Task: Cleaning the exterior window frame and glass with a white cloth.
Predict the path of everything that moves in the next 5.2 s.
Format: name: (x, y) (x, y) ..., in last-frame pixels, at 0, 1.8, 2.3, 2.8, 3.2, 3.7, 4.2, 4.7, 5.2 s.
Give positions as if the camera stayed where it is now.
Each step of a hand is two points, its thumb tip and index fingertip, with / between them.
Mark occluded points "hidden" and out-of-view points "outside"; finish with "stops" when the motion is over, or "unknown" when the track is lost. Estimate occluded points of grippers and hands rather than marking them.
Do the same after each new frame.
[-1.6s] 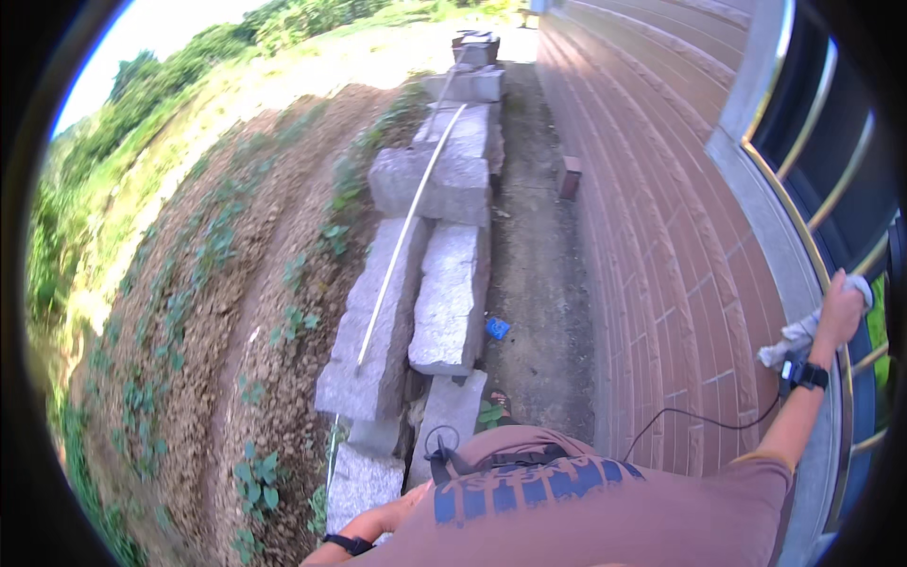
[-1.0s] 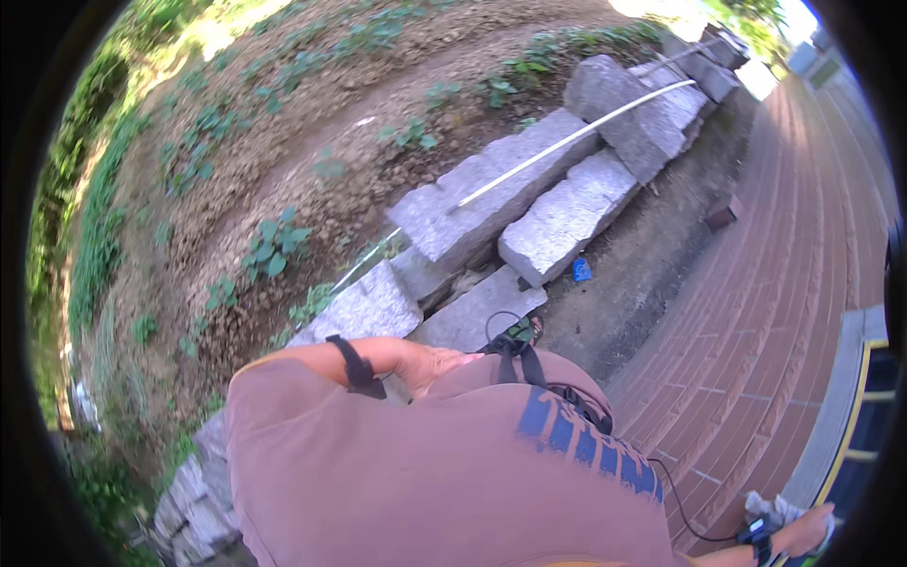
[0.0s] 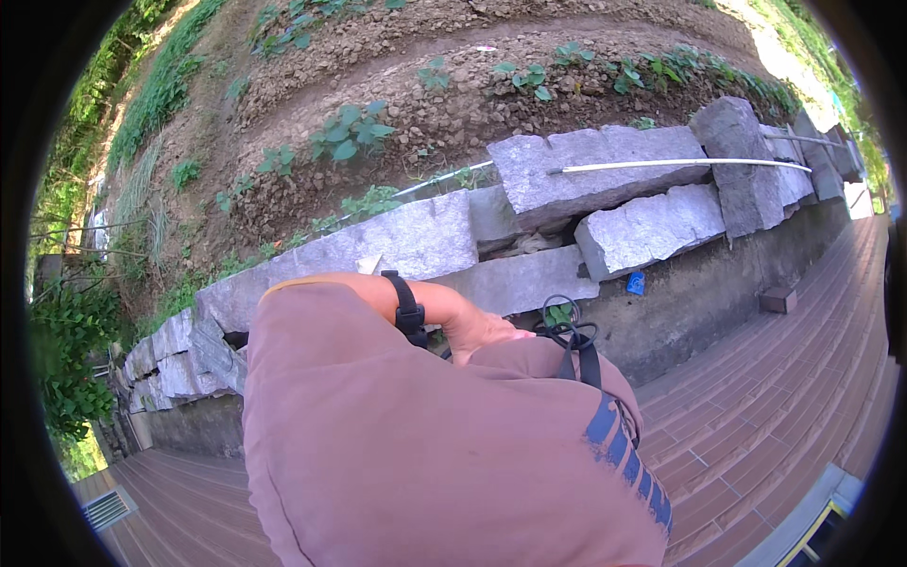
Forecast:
white cloth with blue stripes: hidden hidden hidden outside outside outside (759, 553) outside outside
left hand: (459, 376)/(532, 333) (546, 347)/(613, 351) (576, 326)/(635, 349) (640, 293)/(667, 333) (740, 332)/(744, 346) (762, 518)/(774, 545) (797, 545)/(795, 557) outside outside

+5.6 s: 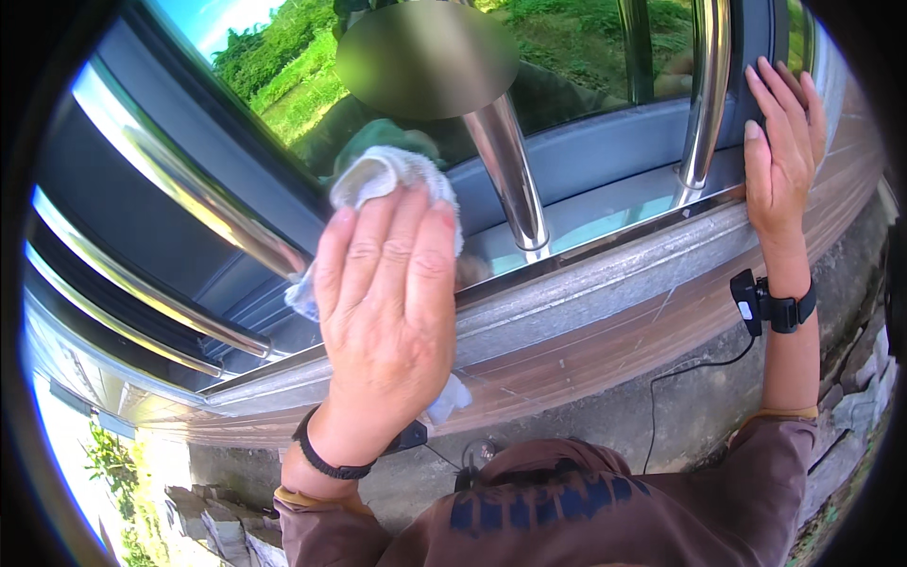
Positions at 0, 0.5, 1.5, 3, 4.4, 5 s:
white cloth with blue stripes: (394, 206) (400, 331) (428, 262) (643, 196) (419, 388) (343, 337)
left hand: (425, 263)/(439, 202) (320, 45)/outside (466, 269)/(502, 245) (776, 172)/(769, 163) (376, 349)/(374, 316) (320, 348)/(308, 303)
right hand: (761, 122)/(755, 71) (767, 121)/(755, 70) (763, 118)/(749, 89) (812, 128)/(815, 109) (806, 107)/(821, 103) (812, 108)/(817, 95)

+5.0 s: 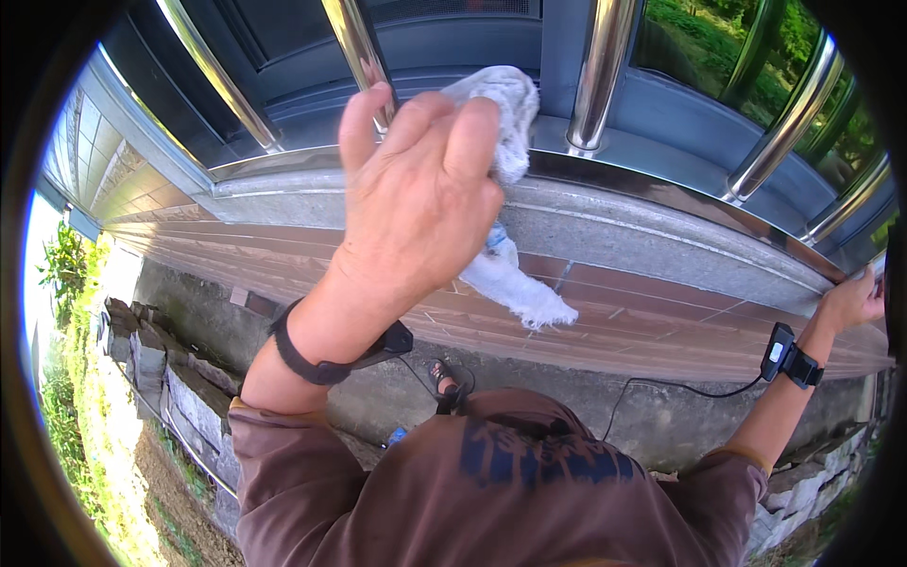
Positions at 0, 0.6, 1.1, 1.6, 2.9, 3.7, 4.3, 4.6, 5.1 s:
white cloth with blue stripes: (499, 163) (488, 154) (337, 141) (328, 189) (343, 173) (356, 164) (357, 158) (359, 154) (364, 165)
dark-framed sliding mesh window screen: (397, 21) (397, 21) (397, 21) (397, 21) outside (355, 8) (403, 5) outside outside
left hand: (453, 162)/(487, 106) (481, 172)/(525, 122) (337, 146)/(311, 89) (301, 175)/(308, 122) (329, 186)/(331, 142) (350, 177)/(345, 150) (355, 172)/(345, 160) (358, 167)/(348, 159) (353, 181)/(346, 162)
right hand: (873, 260)/(881, 257) (872, 264)/(882, 270) (871, 260)/(884, 264) (620, 112)/(608, 49) (527, 28)/outside (539, 24)/outside (581, 22)/outside (611, 45)/outside (494, 15)/(382, 9)

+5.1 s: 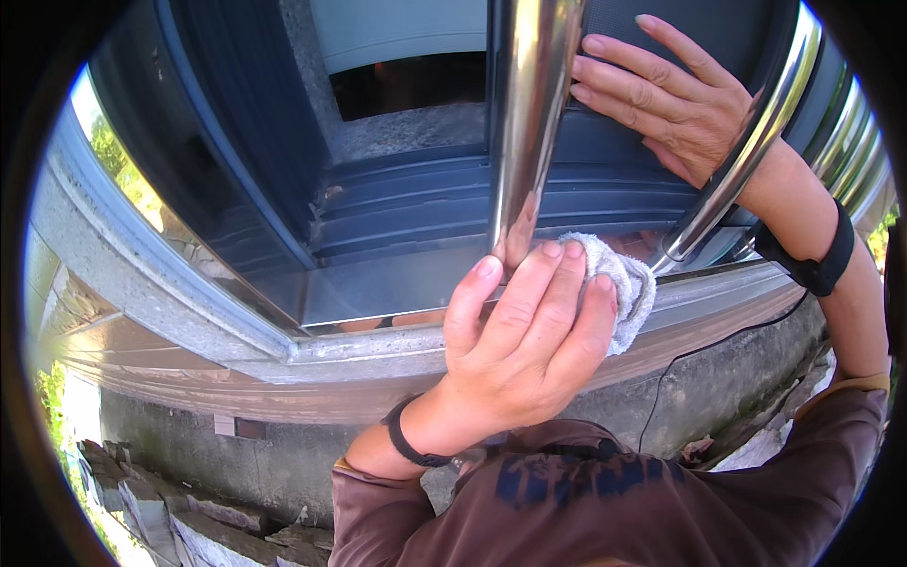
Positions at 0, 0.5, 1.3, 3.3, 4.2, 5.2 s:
white cloth with blue stripes: (616, 291) (603, 296) (594, 304) (689, 283) (533, 339) (341, 391)
dark-framed sliding mesh window screen: (652, 78) (662, 58) (762, 109) (747, 119) stops
left hand: (576, 308)/(591, 290) (571, 313)/(584, 290) (555, 325)/(574, 281) (672, 285)/(686, 250) (468, 338)/(496, 295) (287, 370)/(254, 340)
right hand: (654, 117)/(566, 84) (593, 117)/(522, 86) (726, 160)/(718, 128) (792, 172)/(809, 161) (789, 136)/(764, 106) (783, 161)/(773, 140)

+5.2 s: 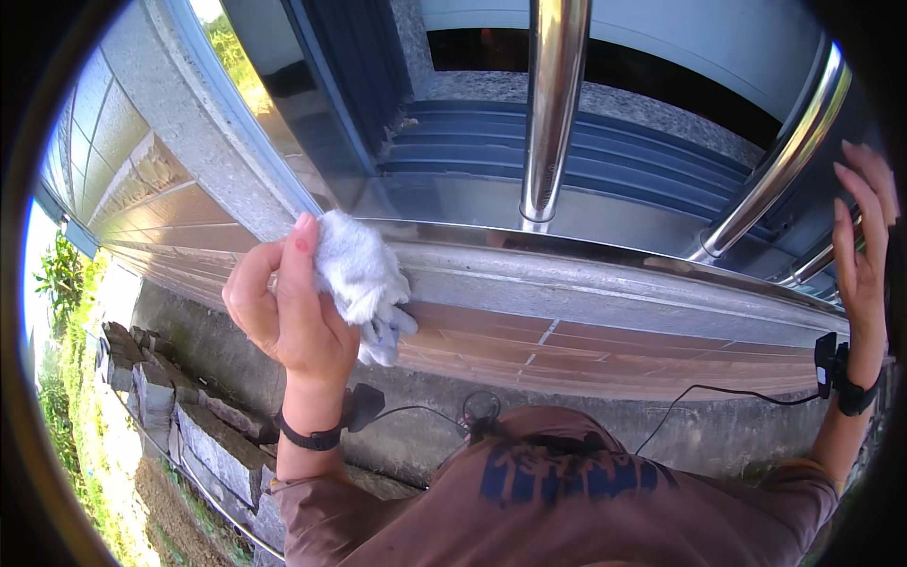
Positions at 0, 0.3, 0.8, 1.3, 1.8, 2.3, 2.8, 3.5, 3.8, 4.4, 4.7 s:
white cloth with blue stripes: (363, 281) (438, 282) (446, 296) (440, 304) (430, 303) (429, 305) (432, 305) (436, 317) (433, 317) (430, 311) (424, 308)
left hand: (323, 251)/(302, 215) (405, 254)/(415, 207) (422, 277)/(414, 229) (426, 300)/(416, 226) (403, 332)/(403, 239) (417, 322)/(404, 232) (428, 321)/(396, 231) (441, 282)/(384, 230) (443, 292)/(390, 241) (417, 321)/(389, 245) (426, 310)/(392, 243)
right hand: (841, 192)/(834, 168) (652, 258)/(619, 223) (446, 179)/(451, 155) (466, 189)/(472, 173) (428, 182)/(441, 171) (427, 190)/(436, 175) (431, 179)/(444, 172) (418, 184)/(435, 175) (419, 186)/(432, 176) (407, 165)/(427, 164) (405, 159)/(427, 161)

